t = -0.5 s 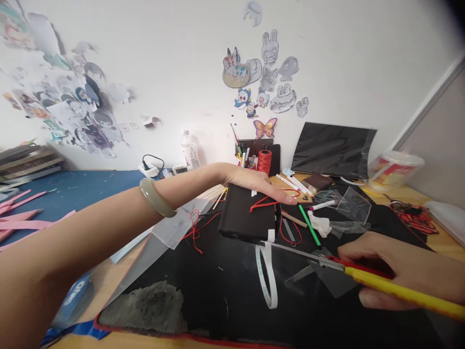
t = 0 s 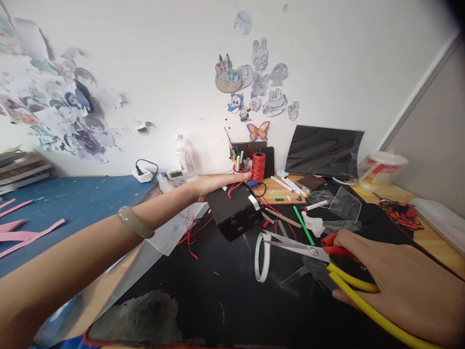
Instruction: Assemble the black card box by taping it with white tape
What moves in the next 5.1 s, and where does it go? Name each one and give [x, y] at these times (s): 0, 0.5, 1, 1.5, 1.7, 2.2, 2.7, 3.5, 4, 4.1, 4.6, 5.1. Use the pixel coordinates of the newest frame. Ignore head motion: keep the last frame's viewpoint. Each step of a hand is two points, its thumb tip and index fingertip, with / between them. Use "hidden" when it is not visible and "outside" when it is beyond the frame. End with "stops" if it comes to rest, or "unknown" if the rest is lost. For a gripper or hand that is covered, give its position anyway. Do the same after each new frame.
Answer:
black card box with red wires: [234, 210] [245, 254] [248, 278] [243, 279] [240, 278] [239, 276] [247, 264] [250, 265] [247, 260] [248, 256] [255, 269] [256, 271]
roll of white tape: [262, 257] [282, 236] stops
short strip of white tape backing: [254, 203] [252, 228] [265, 263] [267, 270] [264, 278] [267, 269] [269, 262] [268, 258] [265, 246] [266, 237] [272, 242] [269, 242]
left hand: [249, 176]/[252, 186] [242, 202]/[261, 225] [260, 224]/[267, 249] [261, 228]/[265, 248] [261, 229]/[264, 253] [264, 232]/[261, 263] [258, 223]/[259, 228] [264, 272]/[266, 251] [263, 240]/[258, 241] [264, 233]/[258, 236] [262, 240]/[265, 245] [261, 240]/[266, 242]
right hand: [335, 282]/[340, 258] [345, 266]/[348, 263] [268, 271]/[256, 256] [272, 278]/[263, 268] [269, 280]/[261, 274] [268, 274]/[266, 284] [268, 274]/[258, 251] [269, 272]/[263, 247] [274, 251]/[270, 238] [278, 245]/[271, 233] [277, 246]/[271, 240] [276, 249]/[270, 245]

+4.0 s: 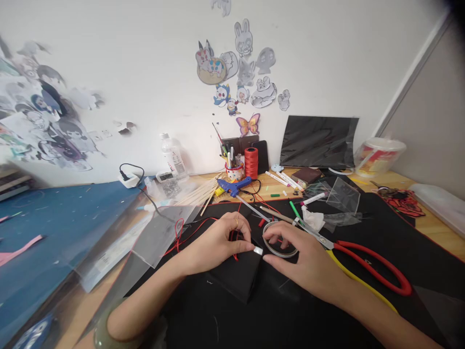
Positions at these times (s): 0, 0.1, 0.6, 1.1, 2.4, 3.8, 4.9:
black card box with red wires: [238, 269] [240, 264] [247, 279] [249, 280] [249, 286] stops
short strip of white tape backing: [258, 250] [259, 241] [266, 246] [262, 246] stops
left hand: [256, 244]/[251, 246] [256, 236]/[251, 240] [254, 245]/[257, 250] [253, 245]/[259, 245] [251, 244]/[258, 253] [257, 247]/[259, 250] [258, 248]/[259, 249]
right hand: [269, 255]/[263, 241] [272, 248]/[264, 236] [271, 250]/[265, 243] [270, 253]/[264, 249] [268, 250]/[261, 249] [263, 248]/[261, 246] [263, 247]/[261, 246]

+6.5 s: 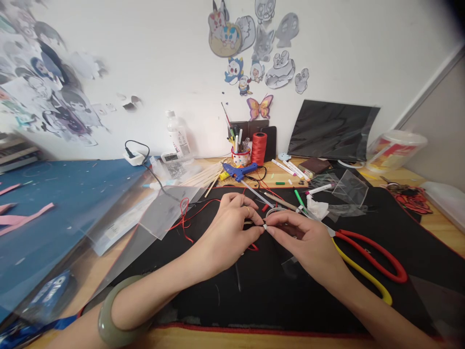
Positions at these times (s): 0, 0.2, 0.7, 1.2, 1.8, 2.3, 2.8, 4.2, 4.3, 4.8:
right hand: [268, 227]/[266, 227] [269, 228]/[267, 227] [269, 228]/[264, 227] [271, 227]/[265, 227] [273, 228]/[265, 226] [276, 229]/[267, 226] [276, 230]/[270, 229] [279, 231]/[273, 231] stops

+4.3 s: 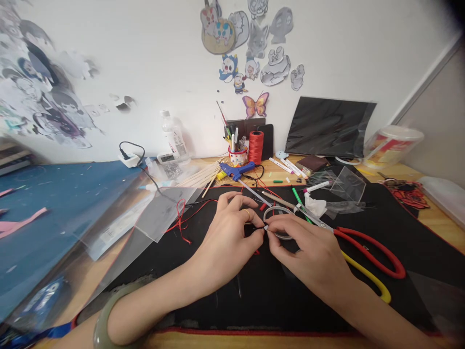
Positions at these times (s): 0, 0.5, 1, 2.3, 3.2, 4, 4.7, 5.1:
black card box with red wires: [256, 267] [256, 266] [255, 265] [253, 263] [263, 240] [259, 228] [263, 207] [262, 206]
short strip of white tape backing: [266, 228] [266, 228] [266, 228] [266, 225] [281, 205] hidden hidden hidden
left hand: [258, 229]/[265, 234] [258, 228]/[264, 234] [257, 225]/[263, 234] [257, 224]/[262, 229] [258, 209]/[253, 215] [244, 185]/[246, 184] [266, 232]/[258, 185] [264, 235]/[256, 187]
right hand: [275, 231]/[269, 232] [276, 230]/[269, 231] [277, 226]/[270, 226] [274, 229]/[269, 230] [292, 207]/[290, 209] [267, 231]/[265, 195] [287, 211]/[285, 203] [290, 213]/[284, 210]

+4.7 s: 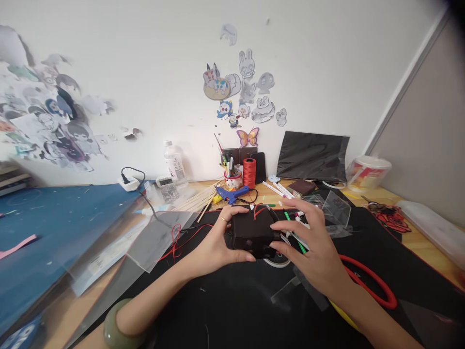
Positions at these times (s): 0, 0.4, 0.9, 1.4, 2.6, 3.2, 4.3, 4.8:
black card box with red wires: [254, 234] [253, 233] [253, 233] [252, 240] [235, 265] [233, 263] [228, 257] [229, 255]
left hand: [256, 259]/[249, 213] [255, 262]/[247, 214] [254, 263]/[247, 216] [247, 265]/[248, 207] [230, 292]/[233, 246] [234, 290]/[229, 243] [230, 270]/[223, 234] [231, 267]/[218, 229]
right hand: [275, 237]/[273, 230] [278, 240]/[272, 237] [276, 259]/[272, 232] [280, 234]/[265, 214] [244, 278]/[247, 248] [241, 275]/[245, 246] [360, 232]/[359, 230] [376, 280]/[370, 278]

